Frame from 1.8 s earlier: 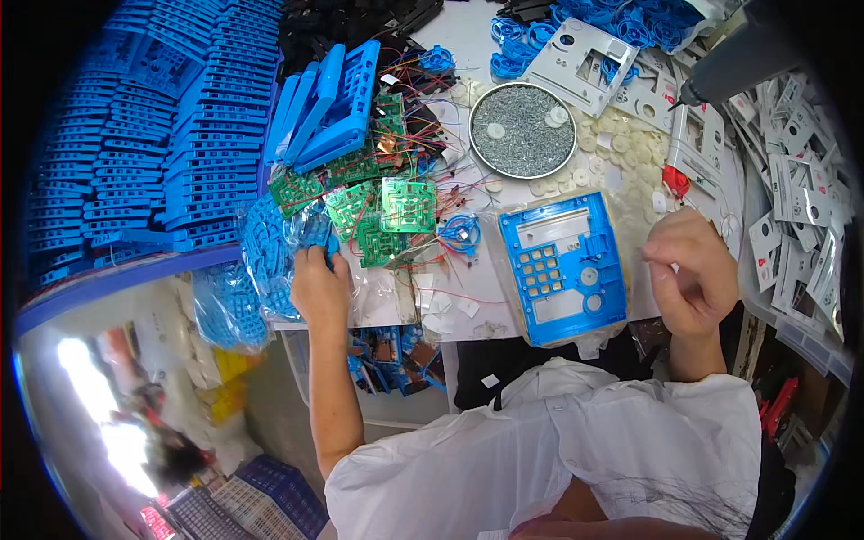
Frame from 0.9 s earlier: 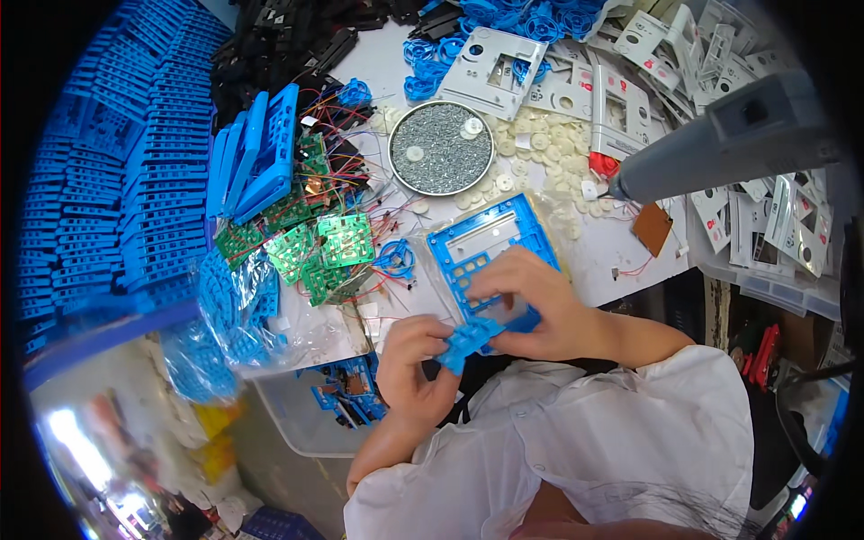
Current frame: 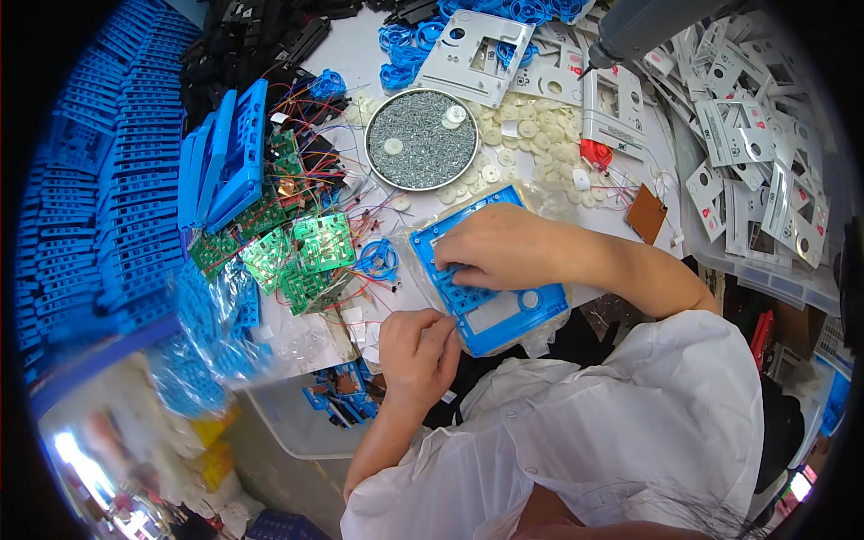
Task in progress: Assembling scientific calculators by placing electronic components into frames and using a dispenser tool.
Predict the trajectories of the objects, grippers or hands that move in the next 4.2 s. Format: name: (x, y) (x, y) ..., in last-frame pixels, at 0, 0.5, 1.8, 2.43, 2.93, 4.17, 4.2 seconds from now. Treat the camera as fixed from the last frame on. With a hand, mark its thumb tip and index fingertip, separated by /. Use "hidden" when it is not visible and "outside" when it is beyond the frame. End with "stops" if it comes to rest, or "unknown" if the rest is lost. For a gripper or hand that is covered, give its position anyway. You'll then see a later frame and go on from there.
brown-backed circuit board with wires: hidden hidden hidden (329, 294) (329, 294) (348, 365) (343, 366)
left hand: (447, 331)/(452, 318) (453, 332)/(465, 314) (451, 337)/(456, 318) (392, 350)/(391, 327) (349, 347)/(338, 330) (332, 369)/(319, 356) (325, 371)/(315, 360)
right hand: (460, 283)/(452, 267) (496, 298)/(475, 268) (516, 349)/(479, 294) (537, 350)/(514, 300) (531, 344)/(505, 297) (393, 330)/(362, 295) (400, 316)/(371, 279)

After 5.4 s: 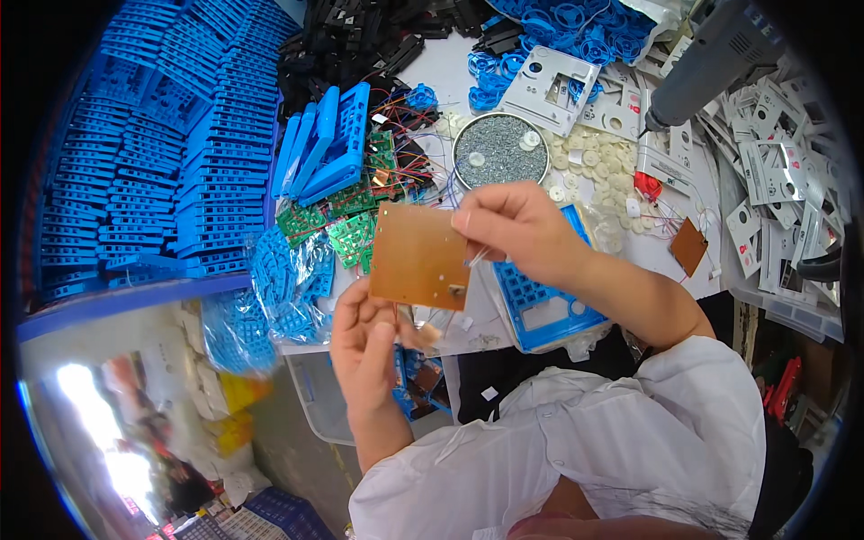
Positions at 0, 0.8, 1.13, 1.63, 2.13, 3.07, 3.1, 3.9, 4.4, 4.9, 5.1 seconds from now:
brown-backed circuit board with wires: (420, 256) (373, 268) (376, 267) (393, 294) (514, 334) (601, 330) (598, 331) (542, 289) (525, 280) (528, 281) (532, 276)
left hand: (386, 319)/(374, 278) (366, 288)/(389, 263) (368, 287)/(394, 259) (381, 308)/(405, 292) (510, 350)/(524, 342) (577, 357)/(573, 349) (579, 358)/(575, 351) (535, 374)/(537, 323) (533, 388)/(526, 324) (528, 350)/(528, 302) (530, 354)/(529, 303)
right hand: (453, 219)/(456, 245) (451, 308)/(435, 286) (461, 318)/(457, 300) (481, 321)/(471, 317) (701, 275)/(703, 243) (618, 366)/(590, 303) (612, 371)/(585, 311) (556, 289)/(551, 281) (539, 279)/(516, 257) (542, 282)/(520, 256) (550, 276)/(529, 244)

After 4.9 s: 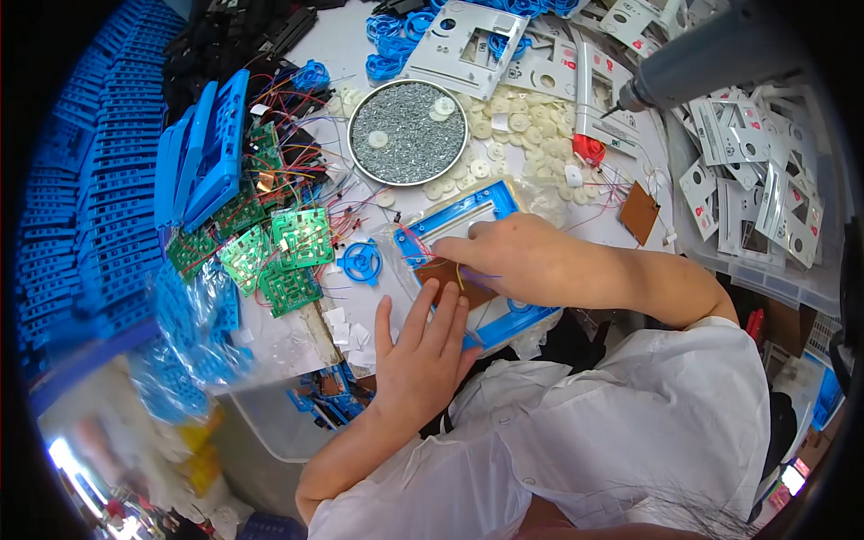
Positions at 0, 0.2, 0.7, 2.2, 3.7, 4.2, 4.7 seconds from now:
brown-backed circuit board with wires: (456, 283) (458, 278) (457, 276) (479, 280) (451, 276) stops
gray electric screwdriver: (709, 57) (709, 57) (709, 57) (735, 186) (674, 260) (620, 319) (582, 380)
left hand: (469, 353)/(460, 301) (472, 356)/(461, 302) (477, 364)/(457, 313) (480, 259)/(478, 254) (418, 211)/(413, 210) (457, 318)/(451, 318) (458, 318)/(454, 320)
right hand: (473, 277)/(443, 250) (482, 269)/(452, 235) unknown

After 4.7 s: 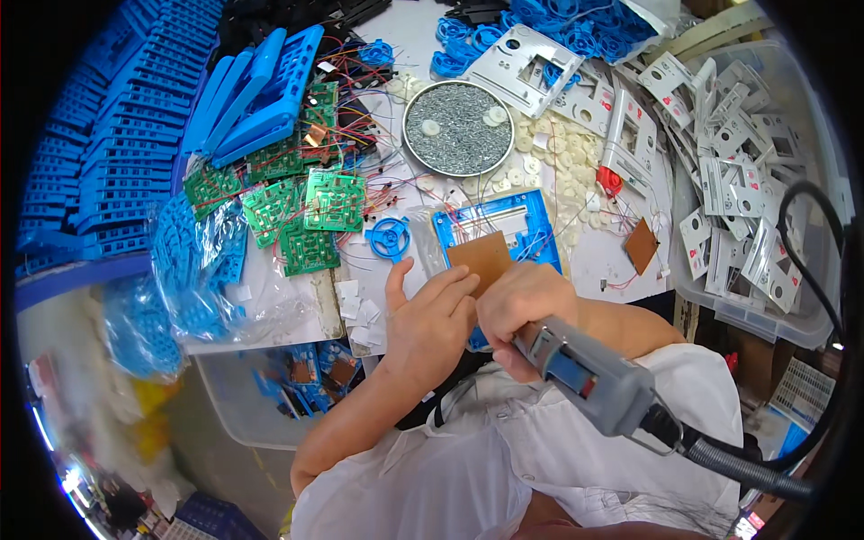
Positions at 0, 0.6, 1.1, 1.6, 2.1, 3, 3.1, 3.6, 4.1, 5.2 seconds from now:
gray electric screwdriver: (589, 375) (618, 305) (610, 293) (622, 295) (684, 299) (699, 308) (698, 314) (639, 304) (608, 354) (693, 285)
left hand: (472, 309)/(468, 310) (469, 309)/(466, 308) (468, 305)/(465, 306) (467, 303)/(465, 301) (488, 316)/(481, 314) (493, 312)/(488, 318) (492, 314)/(487, 319) (465, 307)/(466, 305) (466, 304)/(466, 303) (504, 306)/(500, 299)
right hand: (494, 350)/(507, 338) (510, 334)/(494, 304) (499, 333)/(483, 302) (514, 331)/(499, 306) (563, 352)/(545, 311) (567, 362)/(553, 322) (560, 362)/(545, 323) (514, 333)/(500, 302) (499, 345)/(506, 331) (599, 340)/(579, 303)

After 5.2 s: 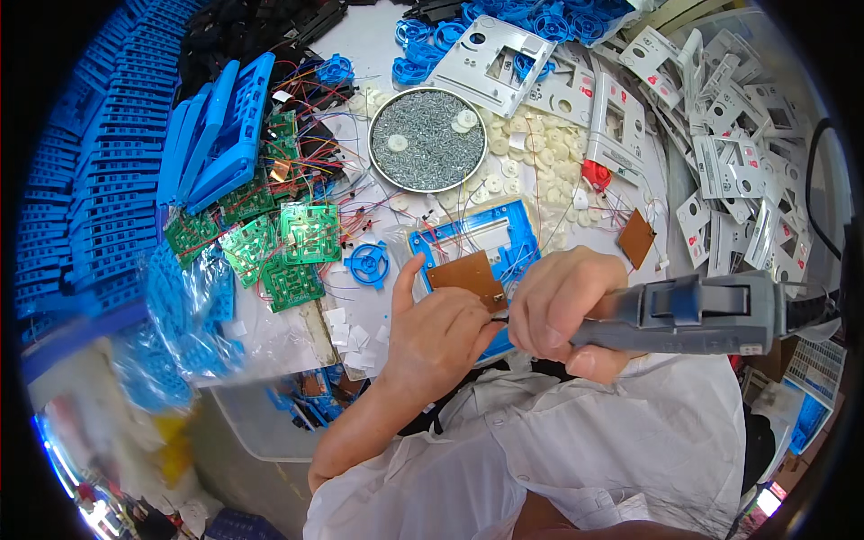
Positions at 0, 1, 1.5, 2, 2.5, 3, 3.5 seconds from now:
gray electric screwdriver: (682, 316) (642, 284) (610, 300) (648, 327) (594, 299) (550, 296) (704, 127)
left hand: (491, 323)/(486, 318) (469, 315)/(461, 315) (471, 321)/(463, 320) (461, 313)/(456, 308) (465, 337)/(444, 331) (467, 353)/(444, 329) (467, 362)/(456, 337)
right hand: (577, 377)/(554, 339) (515, 307)/(517, 281) (488, 313)/(496, 291) (502, 373)/(498, 343) (460, 328)/(460, 304) (434, 335)/(440, 304) (539, 253)/(560, 160)

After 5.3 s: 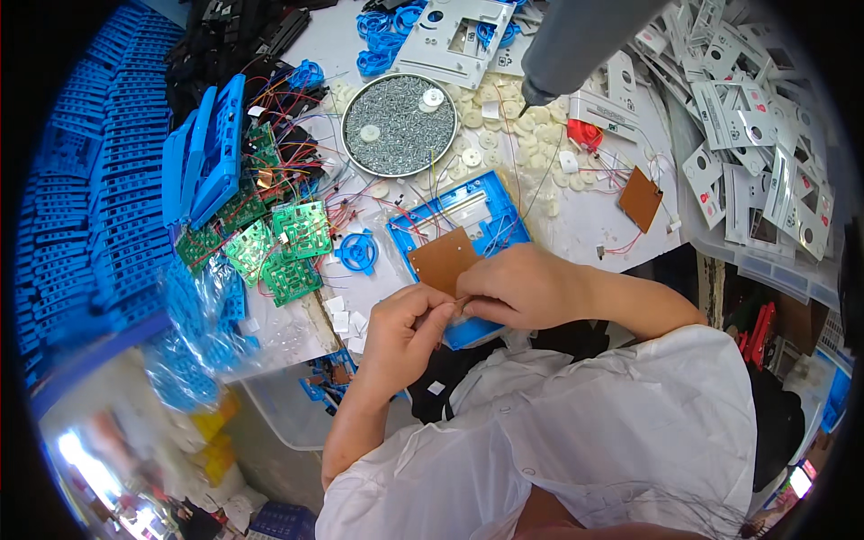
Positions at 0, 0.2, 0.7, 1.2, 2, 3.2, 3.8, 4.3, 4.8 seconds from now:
left hand: (448, 309)/(452, 310) (439, 316)/(452, 310) (443, 325)/(443, 316) (445, 315)/(449, 317) (449, 318)/(455, 318) (458, 325)/(460, 322) (461, 323)/(466, 323) (459, 317)/(465, 318) (473, 310)/(474, 303)
right hand: (471, 314)/(474, 305) (472, 313)/(474, 303) (473, 315)/(474, 304) (472, 318)/(474, 308) (473, 313)/(471, 301) (482, 317)/(486, 310) (482, 318)/(486, 310) (481, 316)/(485, 307) (490, 313)/(492, 304)

